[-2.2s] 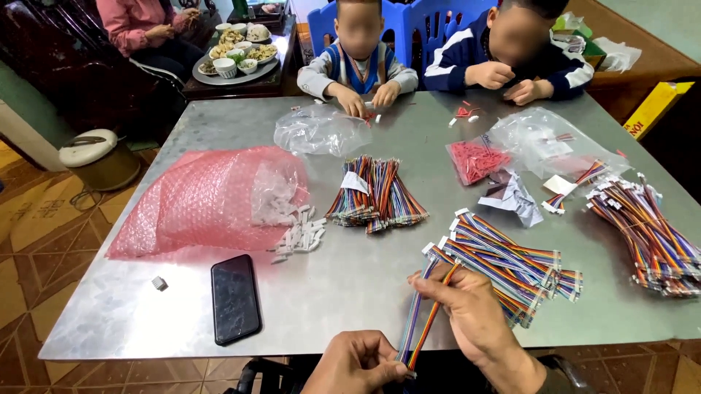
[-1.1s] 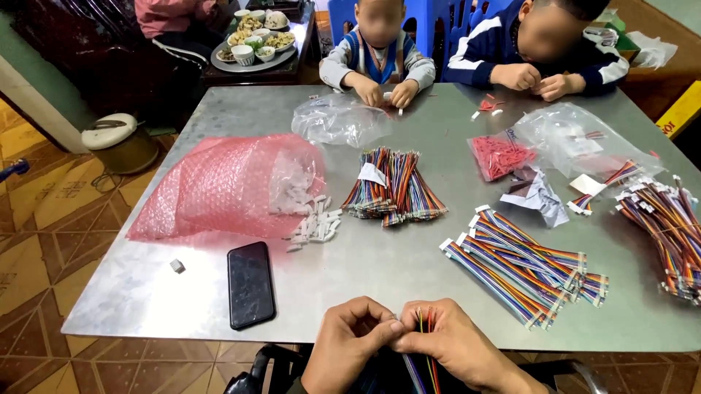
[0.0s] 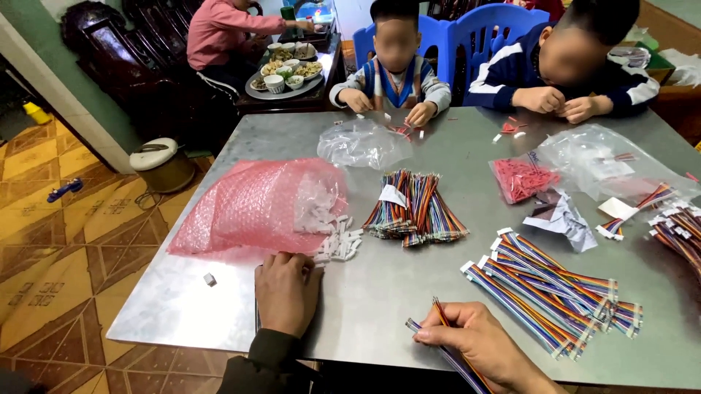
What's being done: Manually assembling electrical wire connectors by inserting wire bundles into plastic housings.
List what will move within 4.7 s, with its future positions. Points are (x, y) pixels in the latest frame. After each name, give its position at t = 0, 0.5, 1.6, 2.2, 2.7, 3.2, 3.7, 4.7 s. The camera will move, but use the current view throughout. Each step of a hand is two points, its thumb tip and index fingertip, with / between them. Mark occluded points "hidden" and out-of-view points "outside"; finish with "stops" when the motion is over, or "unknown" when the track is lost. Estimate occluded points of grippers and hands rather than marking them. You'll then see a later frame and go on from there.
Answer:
rainbow ribbon wire bundle: (455, 355) (464, 360) (460, 362) (461, 369) (462, 369) (464, 370) (464, 366) (456, 367)
white plastic connector housing: hidden (396, 309) (407, 319) (409, 322) stops
left hand: (321, 268)/(311, 269) (394, 314)/(395, 311) (404, 317)/(414, 308) (405, 318)/(415, 311) (405, 320)/(415, 312) (406, 329)/(416, 313) stops
right hand: (416, 334)/(427, 340) (422, 327)/(428, 335) (417, 334)/(434, 348) (419, 336)/(427, 349) (418, 340)/(418, 349) (424, 341)/(425, 355) stops

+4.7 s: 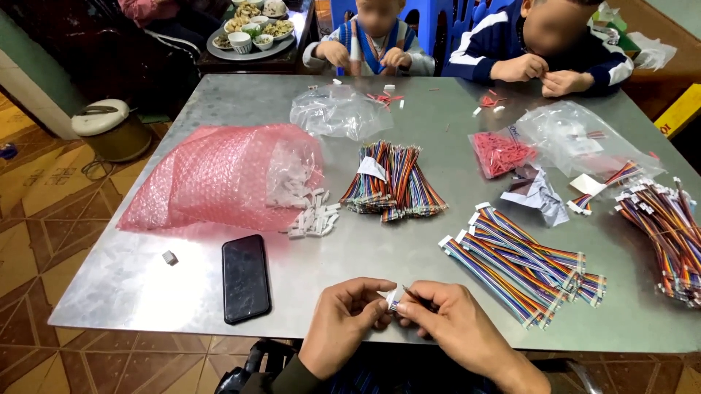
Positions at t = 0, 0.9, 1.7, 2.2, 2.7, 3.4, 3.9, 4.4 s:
rainbow ribbon wire bundle: (436, 339) (434, 339) (428, 337) (422, 336) (422, 338) (395, 283) (406, 284) (425, 315)
white plastic connector housing: (393, 297) (392, 295) (391, 290) (389, 290) (390, 289) (384, 218) (396, 223) (414, 256)
left hand: (387, 302)/(397, 290) (385, 298)/(394, 288) (388, 290)/(389, 305) (382, 287)/(380, 310) (385, 285)/(384, 308) (410, 326)/(400, 343) (422, 343)/(405, 353) unknown
right hand: (398, 304)/(404, 323) (395, 306)/(396, 315) (393, 302)/(395, 316) (390, 302)/(390, 315) (388, 304)/(393, 319) (397, 321)/(401, 326) (405, 303)/(412, 311) (424, 280)/(426, 288)

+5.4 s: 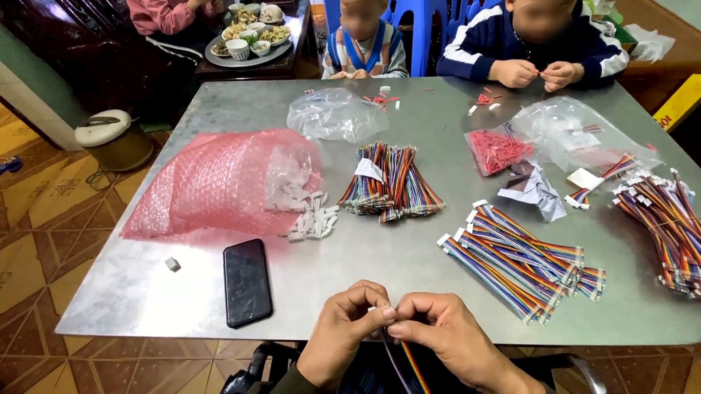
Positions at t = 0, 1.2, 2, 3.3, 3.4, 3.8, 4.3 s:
rainbow ribbon wire bundle: (405, 363) (429, 349) (434, 350) (438, 342) stops
white plastic connector housing: (378, 312) (385, 315) (384, 301) (392, 299) stops
left hand: (395, 310)/(385, 316) (394, 301)/(389, 306) (382, 297)/(387, 290) (393, 307)/(393, 295) stops
right hand: (390, 326)/(401, 335) (398, 307)/(401, 318) (403, 306)/(401, 316) (405, 307)/(407, 321) (404, 305)/(405, 319) (401, 305)/(406, 321) (397, 305)/(399, 320)

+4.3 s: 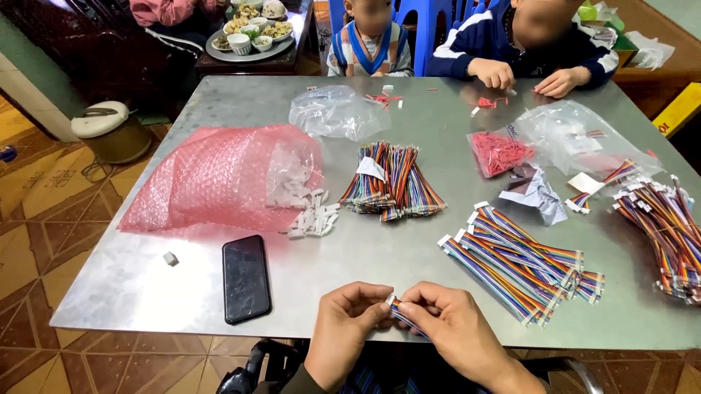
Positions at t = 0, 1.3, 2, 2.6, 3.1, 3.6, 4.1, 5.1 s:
rainbow ribbon wire bundle: (436, 340) (423, 342) (422, 343) (407, 345) (409, 342) (410, 337) (479, 269) (494, 263)
white plastic connector housing: (392, 298) (376, 295) (380, 288) (374, 288) (379, 287) (382, 288) (438, 224) hidden
left hand: (392, 304)/(393, 294) (376, 286)/(372, 274) (388, 302)/(386, 280) (379, 285)/(375, 305) (375, 282)/(374, 304) (378, 282)/(376, 306) (378, 280)/(383, 269) (385, 283)/(389, 284)
right hand: (398, 306)/(399, 320) (391, 307)/(399, 331) (390, 313)/(395, 326) (383, 323)/(391, 337) (386, 317)/(395, 333) (391, 302)/(391, 307) (447, 237)/(449, 242) (413, 217)/(419, 226)

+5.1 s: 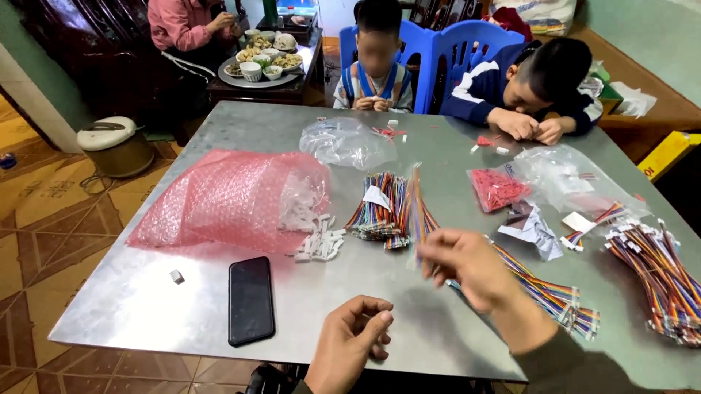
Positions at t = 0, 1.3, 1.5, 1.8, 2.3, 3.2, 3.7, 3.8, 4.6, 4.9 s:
rainbow ribbon wire bundle: (417, 216) (417, 308) (417, 311) (420, 312) (436, 330) (415, 381) (421, 384) (421, 383) (443, 362) (444, 365)
left hand: (390, 312)/(393, 314) (401, 353)/(399, 361) (404, 356)/(404, 363) (406, 360)/(403, 370) (419, 378)/(414, 385) (398, 342)/(392, 349) (402, 342)/(394, 349) (402, 342)/(396, 349) (378, 302)/(365, 286) (339, 261)/(331, 260)
right hand: (418, 248)/(423, 257) (395, 348)/(396, 348) (396, 350)/(398, 352) (397, 345)/(403, 353) (421, 318)/(425, 325) (392, 359)/(416, 365) (394, 363)/(421, 366) (393, 363)/(423, 367) (408, 330)/(412, 341) (408, 330)/(416, 345)

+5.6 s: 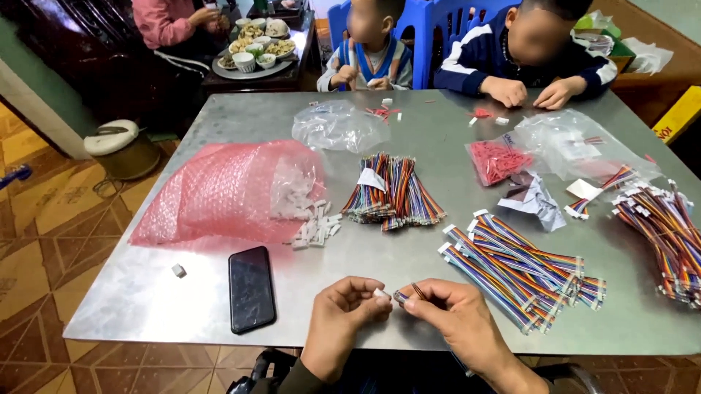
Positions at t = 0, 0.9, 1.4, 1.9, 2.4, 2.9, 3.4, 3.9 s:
rainbow ribbon wire bundle: (440, 332) (439, 340) (440, 341) (448, 344) (445, 348) (442, 347) (444, 338) (446, 339)
white plastic connector housing: (381, 294) (389, 298) (393, 300) (398, 303) (399, 303) (398, 301) (393, 304) (388, 294)
left hand: (386, 299)/(382, 288) (388, 294)/(395, 288) (389, 296)/(397, 289) (392, 306)/(399, 293) (388, 302)/(393, 304) (394, 305)/(394, 307) (390, 299)/(389, 314) (384, 295)/(387, 291)
right hand: (406, 302)/(405, 311) (400, 311)/(397, 323) (400, 311)/(405, 326) (407, 314)/(417, 332) (399, 316)/(411, 331) (400, 320)/(408, 332) (400, 313)/(400, 324) (405, 302)/(410, 318)

